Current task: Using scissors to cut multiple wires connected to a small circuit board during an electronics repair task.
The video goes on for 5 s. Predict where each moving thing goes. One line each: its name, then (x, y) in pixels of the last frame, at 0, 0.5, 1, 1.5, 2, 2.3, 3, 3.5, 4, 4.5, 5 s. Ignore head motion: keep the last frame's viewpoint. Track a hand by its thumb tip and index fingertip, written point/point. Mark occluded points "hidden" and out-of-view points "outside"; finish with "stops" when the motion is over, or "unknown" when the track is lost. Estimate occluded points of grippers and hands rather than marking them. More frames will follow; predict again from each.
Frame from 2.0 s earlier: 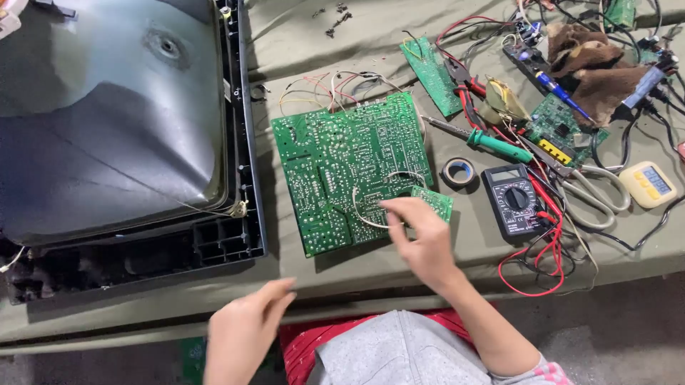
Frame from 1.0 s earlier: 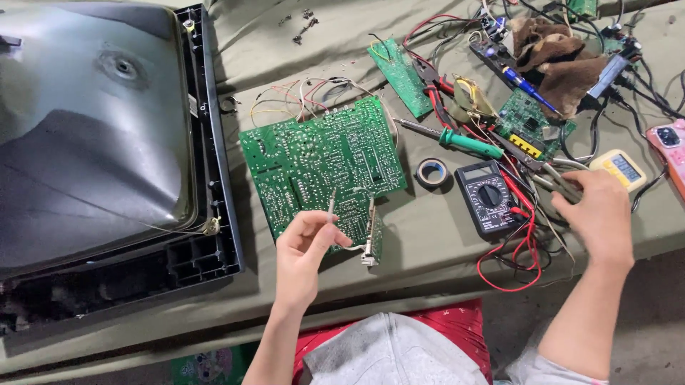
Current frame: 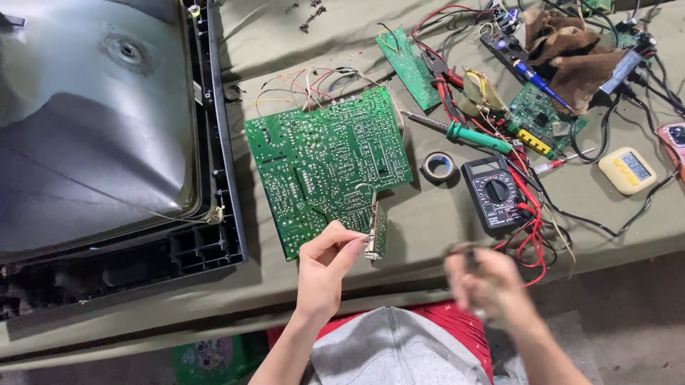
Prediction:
scissors with grey handles: (472, 269) (413, 300) (393, 292) (397, 292) (403, 296) (403, 298) (407, 297) (409, 289) (414, 289) (415, 285) (404, 288)
small circuit board with white wires: (376, 230) (378, 234) (378, 231) (372, 231) (377, 230) (380, 229) (396, 235) (398, 230) (379, 226) (368, 225) (374, 230)
left hand: (362, 242)/(366, 240) (367, 250)/(362, 263) (370, 260)/(365, 271) (354, 254)/(352, 255) (355, 253)/(354, 257) (357, 253)/(356, 254) (360, 248)/(360, 250) (363, 245)/(358, 249) (359, 253)/(355, 256) (365, 251)/(359, 247) (356, 245)/(352, 245)
right hand: (463, 278)/(450, 272) (418, 321)/(401, 304) (405, 316)/(368, 266) (392, 326)/(397, 295) (386, 326)/(415, 307) (387, 323)/(413, 312) (414, 320)/(407, 317) (433, 298)/(414, 336) (410, 321)/(426, 302) (410, 320)/(421, 297) (392, 315)/(414, 314)

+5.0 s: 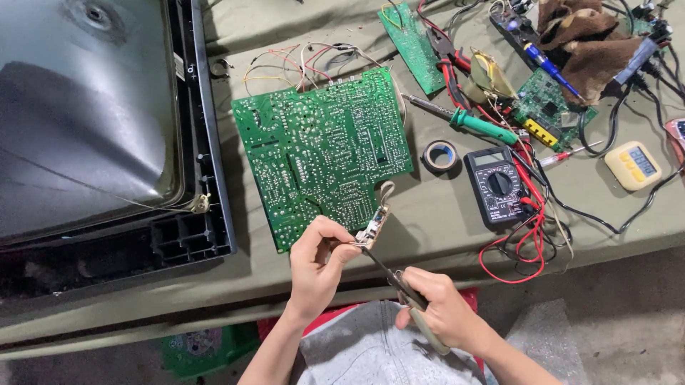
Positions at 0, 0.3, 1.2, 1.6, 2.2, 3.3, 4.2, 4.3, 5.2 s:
scissors with grey handles: (405, 289) (400, 293) (383, 290) (395, 273) (393, 293) (390, 301) (392, 296) (392, 296) (439, 249)
small circuit board with white wires: (374, 227) (374, 226) (397, 238) (372, 226) (380, 223) (377, 224) (382, 223) stops
left hand: (354, 242)/(350, 242) (369, 250)/(351, 254) (366, 237)/(331, 251) (339, 228)/(308, 248) (330, 230)/(336, 252) (334, 240)/(341, 265) (340, 239)/(342, 239) (335, 234)/(337, 236) (372, 262)/(372, 262)
right hand: (390, 315)/(412, 312) (387, 312)/(398, 310) (373, 302)/(387, 310) (384, 286)/(394, 301) (403, 321)/(397, 312) (389, 321)/(398, 326) (378, 317)/(398, 319) (378, 316)/(399, 315) (399, 248)/(399, 250)

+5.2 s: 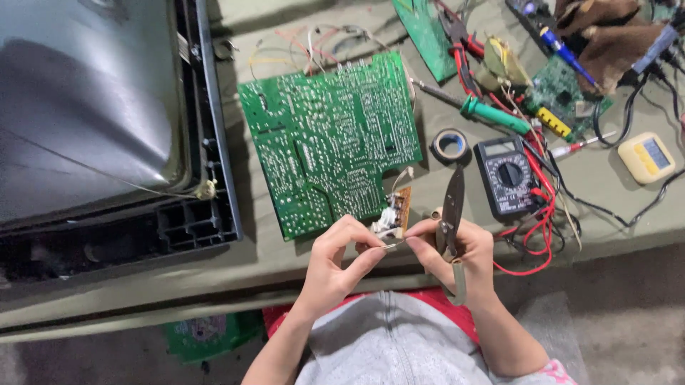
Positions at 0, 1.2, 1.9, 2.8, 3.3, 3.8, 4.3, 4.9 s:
scissors with grey handles: (449, 237) (416, 251) (400, 277) (409, 275) (409, 275) (400, 272) stops
small circuit board with white wires: (395, 214) (388, 205) (393, 214) (389, 210) (383, 211) (379, 212) (383, 210) (386, 211)
left hand: (382, 250)/(382, 250) (363, 217)/(361, 211) (356, 227)/(351, 223) (354, 226)/(357, 232) (361, 236)/(366, 239) (361, 235)/(365, 236) (365, 233)/(367, 237) (367, 235)/(365, 244)
right hand: (409, 236)/(409, 238) (428, 271)/(421, 283) (412, 302)/(404, 307) (408, 295)/(415, 303) (412, 293)/(413, 296) (402, 287)/(404, 290) (410, 284)/(398, 287) (414, 286)/(399, 290)

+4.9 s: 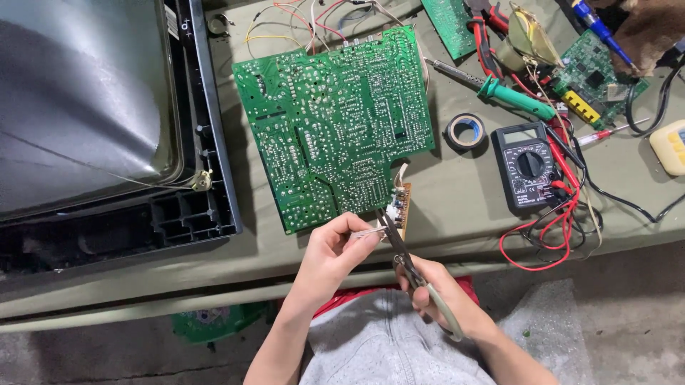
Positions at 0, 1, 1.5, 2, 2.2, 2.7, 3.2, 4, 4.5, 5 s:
scissors with grey handles: (410, 269) (413, 271) (420, 275) (414, 275) (414, 274) (422, 269) (467, 261) (444, 260) (443, 226) (422, 224)
small circuit board with white wires: (397, 210) (399, 209) (407, 212) (408, 211) (409, 210) (432, 223) (429, 220) (368, 221) (354, 223) (340, 227)
left hand: (376, 235)/(373, 245) (376, 236)/(366, 250) (387, 241)/(379, 252) (386, 243)/(373, 254) (387, 241)/(376, 252) (396, 235)/(399, 246) (399, 228)/(398, 219) (384, 243)/(387, 235) (388, 249)/(383, 236) (371, 249)/(375, 235)
right hand: (426, 293)/(408, 290) (414, 291)/(405, 283) (433, 300)/(392, 275) (437, 301)/(408, 300) (439, 300)/(409, 297) (423, 287)/(420, 296) (429, 273)/(443, 291) (408, 267)/(423, 286) (412, 229)/(406, 234) (391, 240)/(386, 247)

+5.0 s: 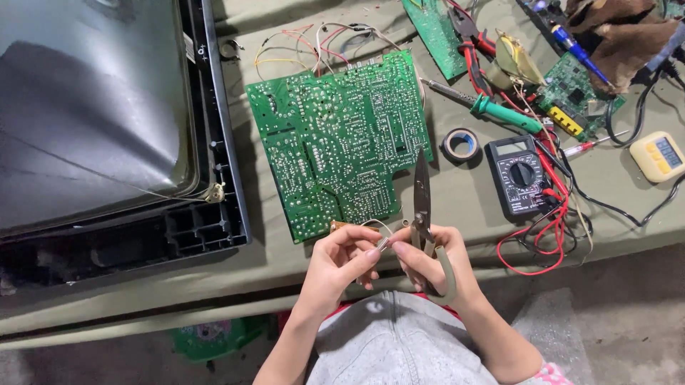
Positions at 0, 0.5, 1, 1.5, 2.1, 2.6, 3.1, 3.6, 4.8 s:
scissors with grey handles: (424, 228) (418, 235) (419, 233) (429, 276) (422, 295) stops
left hand: (377, 252)/(381, 239) (377, 255)/(377, 257) (374, 255)/(375, 259) (357, 247)/(358, 253) (359, 243)/(360, 249) (360, 245)/(362, 251) (362, 247)/(361, 251) (361, 247)/(362, 251) (375, 251)/(365, 251)
right hand: (396, 244)/(391, 251) (385, 247)/(389, 257) (388, 245)/(387, 254) (432, 295)/(425, 294) (409, 314)/(440, 303) (406, 319)/(442, 301) (414, 315)/(433, 293) (407, 310)/(438, 295) (402, 315)/(435, 302)

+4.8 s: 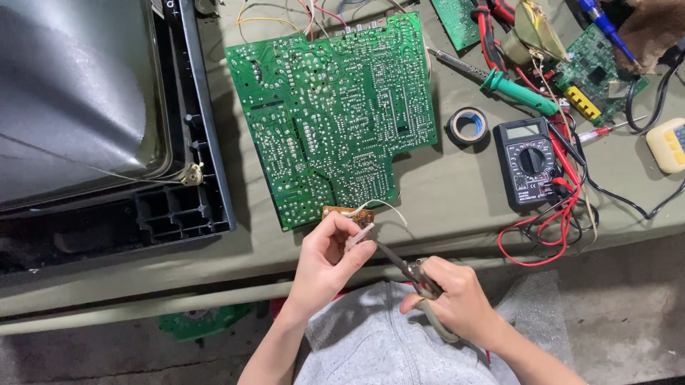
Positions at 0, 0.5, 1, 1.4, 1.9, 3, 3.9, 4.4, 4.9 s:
scissors with grey handles: (417, 280) (406, 288) (404, 300) (401, 296) (403, 288) (411, 291) (417, 290) (415, 285) (413, 267)
left hand: (372, 243)/(360, 242) (369, 240)/(344, 245) (376, 252)/(337, 259) (371, 243)/(340, 254) (353, 229)/(328, 263) (354, 234)/(364, 252) (354, 236)/(366, 253) (354, 237)/(363, 259) (355, 243)/(361, 265)
right hand: (397, 307)/(432, 294) (388, 313)/(419, 305) (377, 322)/(412, 312) (377, 312)/(409, 311) (387, 301)/(406, 306) (390, 309)/(421, 302) (400, 311)/(426, 305) (392, 308)/(417, 295) (390, 284)/(433, 277)

